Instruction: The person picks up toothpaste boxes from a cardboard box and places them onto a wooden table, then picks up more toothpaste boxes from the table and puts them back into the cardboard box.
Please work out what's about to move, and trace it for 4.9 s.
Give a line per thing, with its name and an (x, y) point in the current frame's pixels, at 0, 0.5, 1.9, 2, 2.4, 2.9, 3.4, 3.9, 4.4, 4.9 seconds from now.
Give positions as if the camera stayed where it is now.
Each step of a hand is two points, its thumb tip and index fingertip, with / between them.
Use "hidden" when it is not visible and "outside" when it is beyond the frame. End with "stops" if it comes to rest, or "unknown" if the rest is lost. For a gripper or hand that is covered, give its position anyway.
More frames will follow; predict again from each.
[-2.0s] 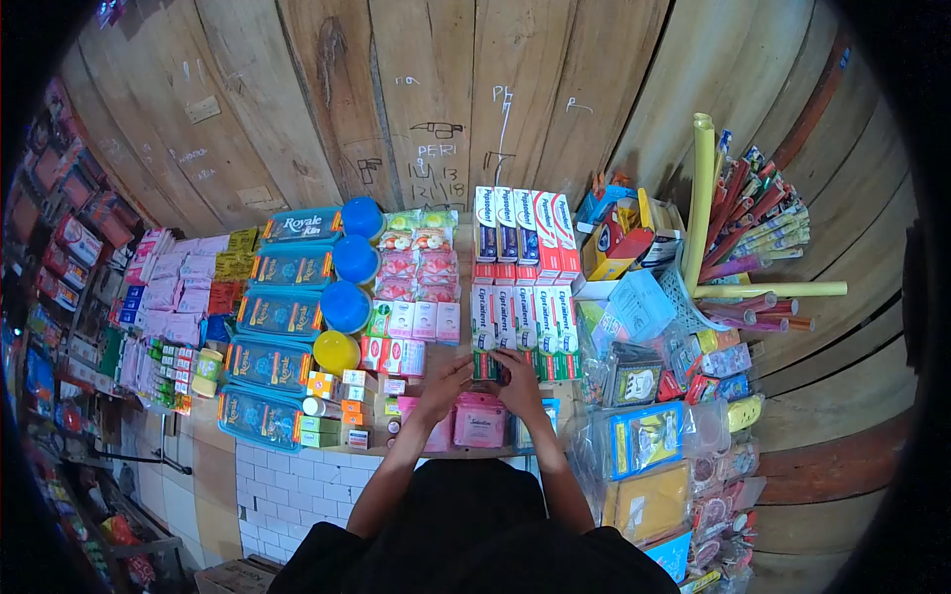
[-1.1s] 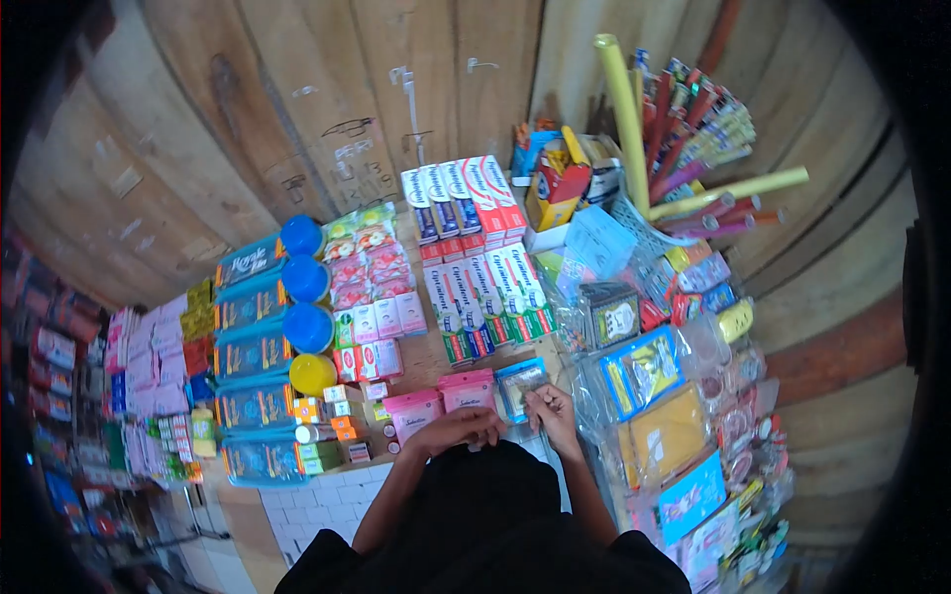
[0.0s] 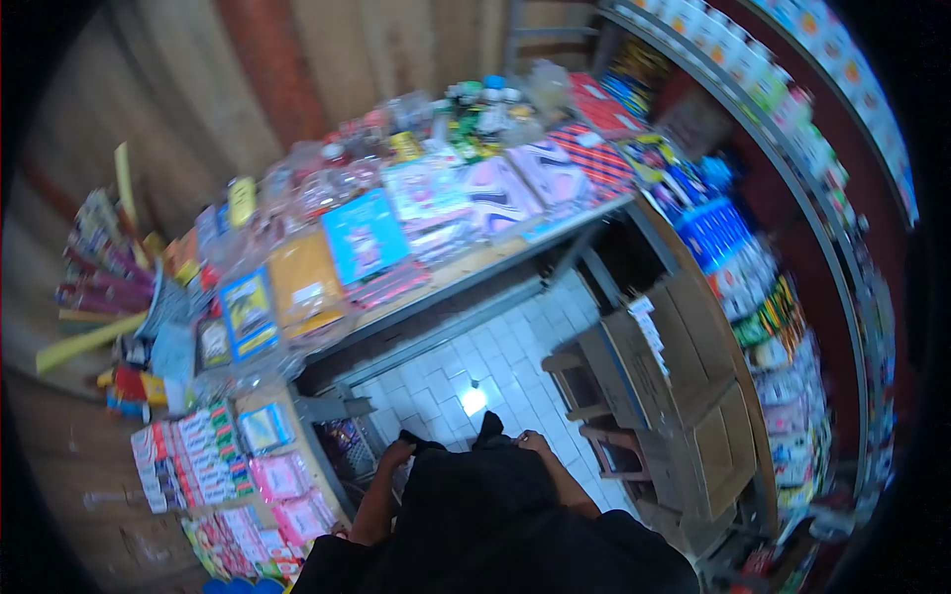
green and white Ciptadent toothpaste box: hidden (639, 310) (639, 310) (639, 311) (651, 309) (700, 294) (698, 281) (680, 271) stops
left hand: (417, 443)/(411, 457) (474, 412)/(466, 423) (521, 343)/(516, 342) (513, 349)/(509, 348) (567, 312)/(560, 318) (676, 281)/(675, 278) (683, 296)/(680, 294) (671, 285)/(665, 282) stops
right hand: (509, 441)/(518, 440) (564, 453)/(565, 460) (635, 311)/(650, 312) (638, 309)/(652, 310) (653, 312)/(661, 312) (694, 302)/(699, 298) (709, 281)/(699, 280) (634, 311)/(640, 303) (639, 308)/(651, 301) (631, 316)/(639, 313)

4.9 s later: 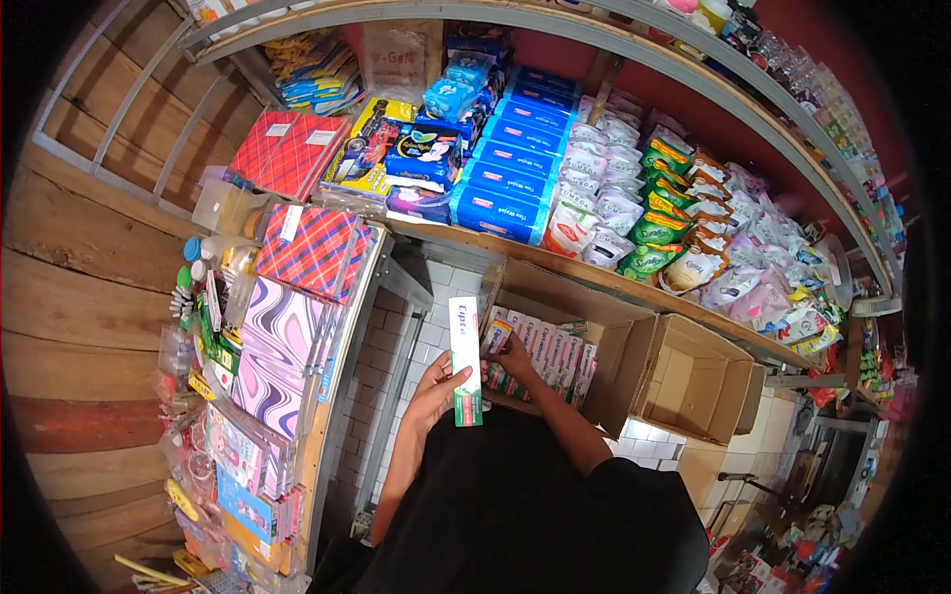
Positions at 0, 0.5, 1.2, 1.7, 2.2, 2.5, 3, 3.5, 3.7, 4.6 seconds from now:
green and white Ciptadent toothpaste box: (465, 361) (463, 367) (448, 402) (440, 453) (382, 546) (365, 589) outside outside outside outside
red and white Ciptadent toothpaste box: (496, 342) (517, 358) (486, 397) (470, 437) (392, 532) (368, 577) outside outside outside outside
left hand: (470, 371)/(471, 353) (467, 385)/(469, 355) (452, 421)/(450, 388) (450, 466)/(439, 439) (392, 552)/(378, 532) outside/(363, 579) outside outside outside outside
right hand: (485, 355)/(496, 332) (517, 357)/(525, 333) (481, 420)/(498, 367) (476, 460)/(464, 409) (412, 551)/(370, 515) (391, 593)/(348, 567) outside outside outside outside

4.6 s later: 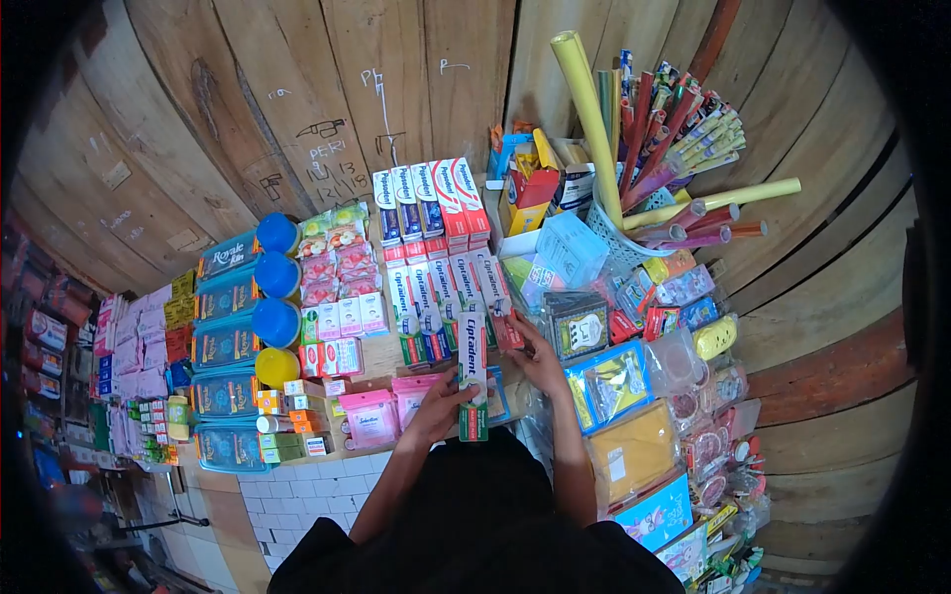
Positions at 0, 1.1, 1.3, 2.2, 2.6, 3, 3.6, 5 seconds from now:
green and white Ciptadent toothpaste box: (473, 374) (474, 343) (480, 336) (472, 291) (472, 292) (472, 295) (472, 295) hidden
left hand: (475, 389)/(476, 364) (475, 357)/(475, 338) (481, 350)/(482, 331) (475, 346)/(472, 333) (470, 356)/(471, 342) (494, 416)/(501, 420) (484, 491)/(479, 482) (484, 551)/(479, 538)
right hand: (509, 354)/(509, 316) (485, 388)/(486, 343) (486, 399)/(488, 345) (487, 347)/(487, 315) (485, 345)/(485, 322) (491, 343)/(491, 344) (480, 422)/(485, 437) (403, 591)/(394, 589)

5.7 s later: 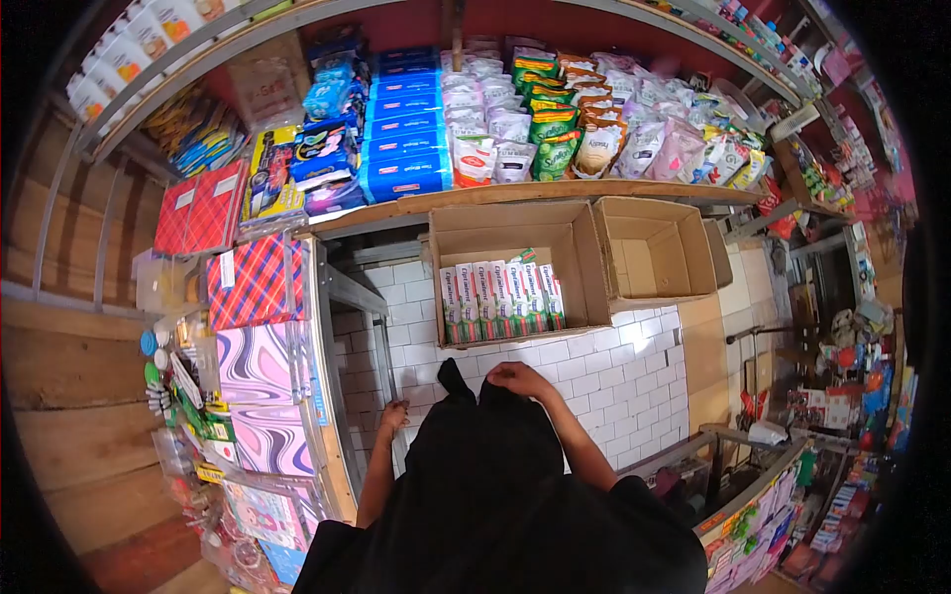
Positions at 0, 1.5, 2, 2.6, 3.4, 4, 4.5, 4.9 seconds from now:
green and white Ciptadent toothpaste box: (551, 296) (550, 294) (523, 272) (487, 296) (474, 300) (475, 300) (465, 305) (437, 327)
green and white Ciptadent toothpaste box: hidden hidden hidden (539, 258) (533, 294) (536, 283) (506, 268) (465, 307)
left hand: (408, 400)/(407, 408) (423, 369)/(426, 378) (436, 272)/(442, 279) (482, 243)/(475, 232) (482, 274)/(450, 239) (482, 286)/(449, 245) (464, 294)/(429, 252) (436, 318)/(398, 274)
right hand: (490, 380)/(489, 379) (546, 298)/(556, 288) (531, 279)/(530, 275) (503, 294)/(494, 292) (526, 308)/(535, 303) (537, 297)/(545, 292) (515, 284)/(513, 279) (482, 325)/(476, 314)

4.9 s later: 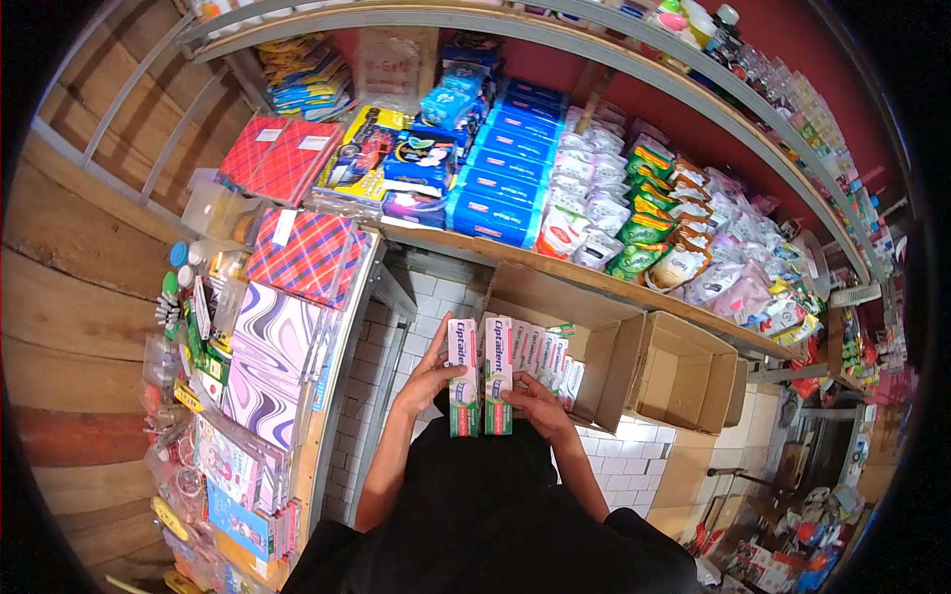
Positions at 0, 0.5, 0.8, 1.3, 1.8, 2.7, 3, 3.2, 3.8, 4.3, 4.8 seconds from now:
green and white Ciptadent toothpaste box: (462, 377) (437, 406) (446, 442) (430, 528) outside outside outside outside stops
green and white Ciptadent toothpaste box: (498, 376) (471, 389) (472, 406) (436, 487) (400, 589) outside outside outside stops
left hand: (467, 374)/(449, 316) (439, 398)/(405, 349) (445, 429)/(399, 393) (430, 513)/(377, 500) outside outside outside outside outside outside outside
right hand: (504, 395)/(503, 381) (486, 415)/(480, 390) (500, 430)/(480, 401) (483, 497)/(443, 475) (448, 589)/(400, 577) outside outside outside outside stops

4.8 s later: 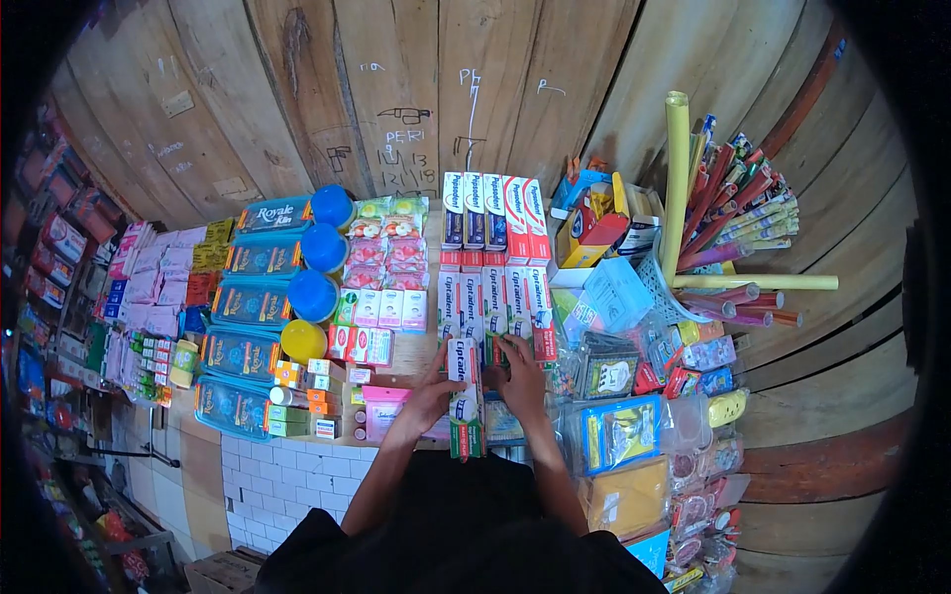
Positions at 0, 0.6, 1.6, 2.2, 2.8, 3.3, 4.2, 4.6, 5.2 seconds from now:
green and white Ciptadent toothpaste box: (465, 398) (473, 382) (469, 313) (473, 317) (477, 319) (477, 319) hidden hidden hidden
left hand: (462, 387)/(450, 339) (469, 374)/(457, 339) (455, 356)/(456, 335) (456, 368)/(455, 351) (487, 453)/(494, 457) (454, 529)/(446, 518) (430, 518)/(424, 499) (440, 559)/(441, 544) outside
right hand: (498, 369)/(502, 340) (468, 447)/(472, 392) (472, 362)/(475, 327) (476, 369)/(481, 344) (492, 388)/(493, 388) (495, 477)/(486, 495) (371, 579)/(365, 577) (366, 589)/(358, 581) outside

